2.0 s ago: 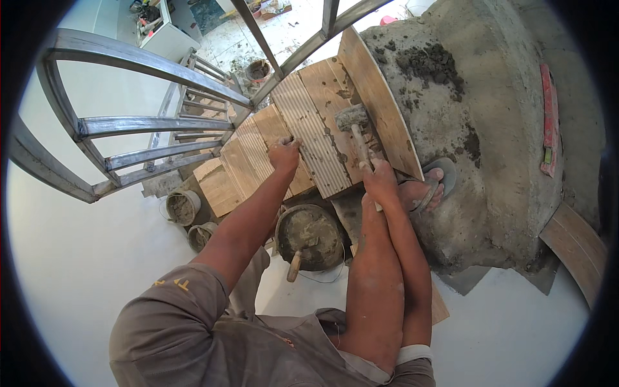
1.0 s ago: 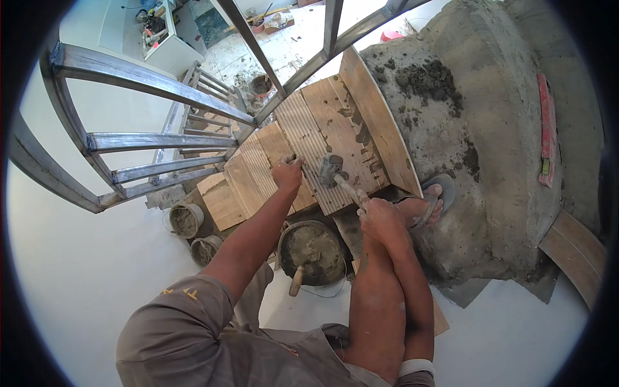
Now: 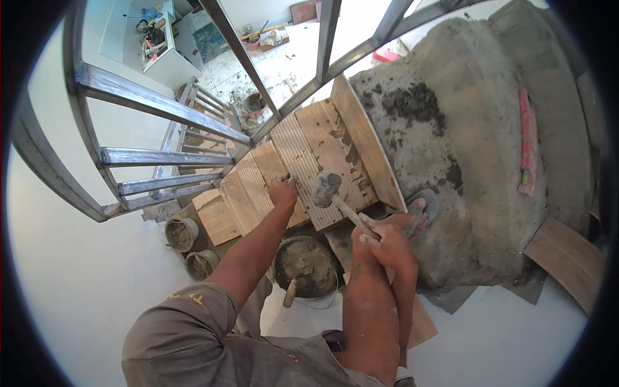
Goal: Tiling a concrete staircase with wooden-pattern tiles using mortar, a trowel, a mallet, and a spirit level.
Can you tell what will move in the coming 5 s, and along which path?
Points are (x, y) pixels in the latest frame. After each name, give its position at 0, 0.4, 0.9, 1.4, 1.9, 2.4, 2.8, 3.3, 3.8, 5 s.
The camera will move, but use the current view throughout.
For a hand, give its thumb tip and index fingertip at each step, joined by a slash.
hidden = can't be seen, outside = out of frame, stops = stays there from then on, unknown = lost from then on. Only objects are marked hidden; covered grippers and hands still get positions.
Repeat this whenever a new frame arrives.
rubber mallet with wooden handle: (339, 202) (432, 174) (440, 181) (438, 181) (440, 182) (444, 178) stops
left hand: (297, 177)/(287, 176) (294, 176)/(282, 175) (341, 194)/(330, 176) (360, 211)/(356, 181) (336, 122)/(319, 103) (330, 107)/(325, 97) (329, 107)/(327, 97) (336, 112)/(329, 93) (322, 126)/(309, 96) (325, 120)/(314, 99)
right hand: (369, 237)/(370, 222) (429, 223)/(429, 226) (437, 214)/(441, 215) (433, 216)/(439, 218) (432, 216)/(439, 220) (397, 205)/(410, 204) (394, 205)/(407, 209) (417, 228)/(415, 231) (431, 206)/(419, 212) (372, 218)/(369, 222)

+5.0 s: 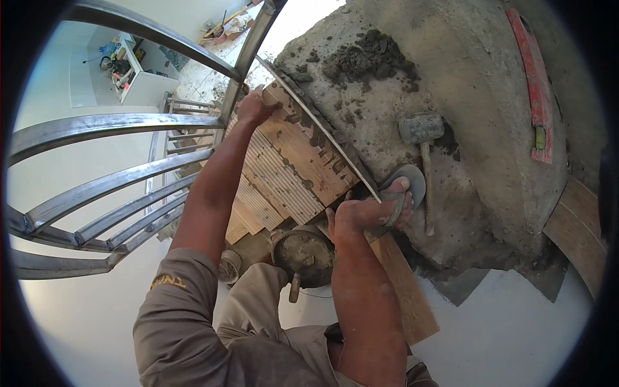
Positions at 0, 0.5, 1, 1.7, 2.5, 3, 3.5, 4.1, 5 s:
left hand: (280, 105)/(264, 86) (270, 114)/(249, 96) (262, 121)/(242, 103) (257, 122)/(239, 105) (256, 164)/(239, 156) (267, 172)/(263, 170) (268, 171)/(267, 172) (259, 160)/(243, 151) (226, 139)/(214, 128)
right hand: (360, 199)/(359, 201) (340, 205)/(341, 205) (330, 210)/(333, 208) (302, 217)/(311, 215) (299, 223)/(307, 222) (297, 224)/(299, 221) stops

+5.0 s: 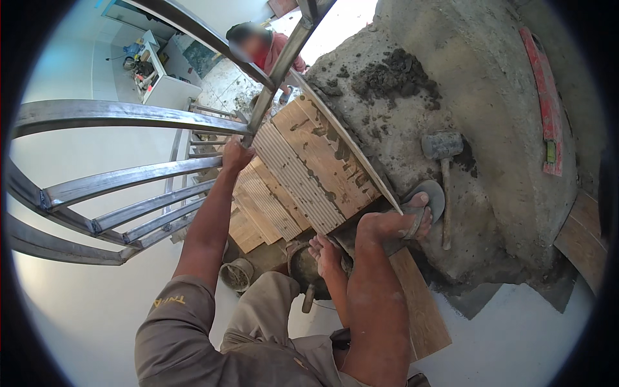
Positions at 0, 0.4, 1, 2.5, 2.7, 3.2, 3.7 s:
left hand: (251, 148)/(240, 137) (251, 148)/(241, 138) (249, 149)/(241, 139) (282, 123)/(272, 111) (282, 125)/(272, 113) stops
right hand: (319, 235)/(318, 235) (321, 236)/(318, 235) (318, 236)/(317, 235) (328, 235)/(337, 230) (327, 234)/(339, 230) (327, 228)/(340, 227) (331, 225)/(344, 224)

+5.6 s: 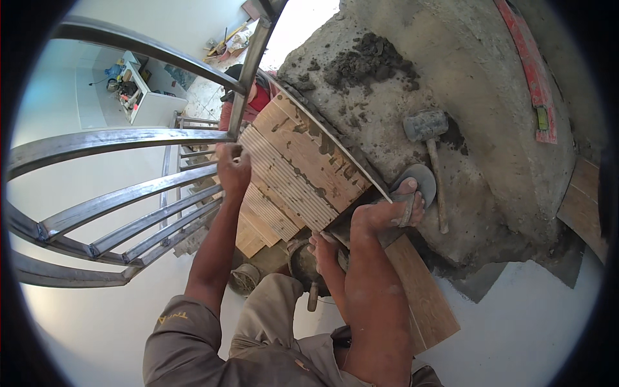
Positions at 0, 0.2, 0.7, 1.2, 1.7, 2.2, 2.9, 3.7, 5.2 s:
left hand: (256, 152)/(241, 140) (225, 152)/(212, 144) (235, 150)/(229, 143) (249, 167)/(240, 162) (248, 157)/(246, 157) (254, 160)/(251, 158) (254, 158)/(251, 158) (257, 157)/(254, 155) (260, 153)/(254, 153)

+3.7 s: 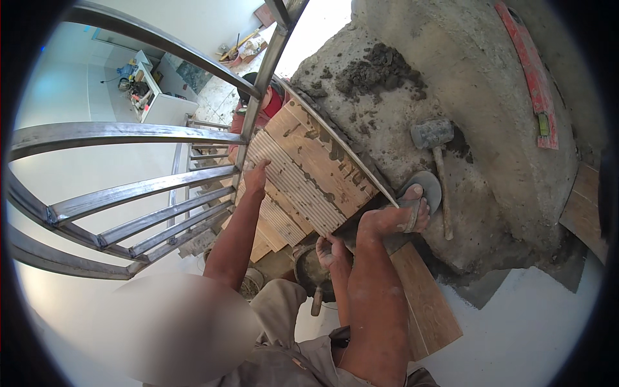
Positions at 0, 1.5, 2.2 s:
left hand: (263, 163)/(260, 161) (266, 159)/(260, 159) (271, 156)/(247, 152)

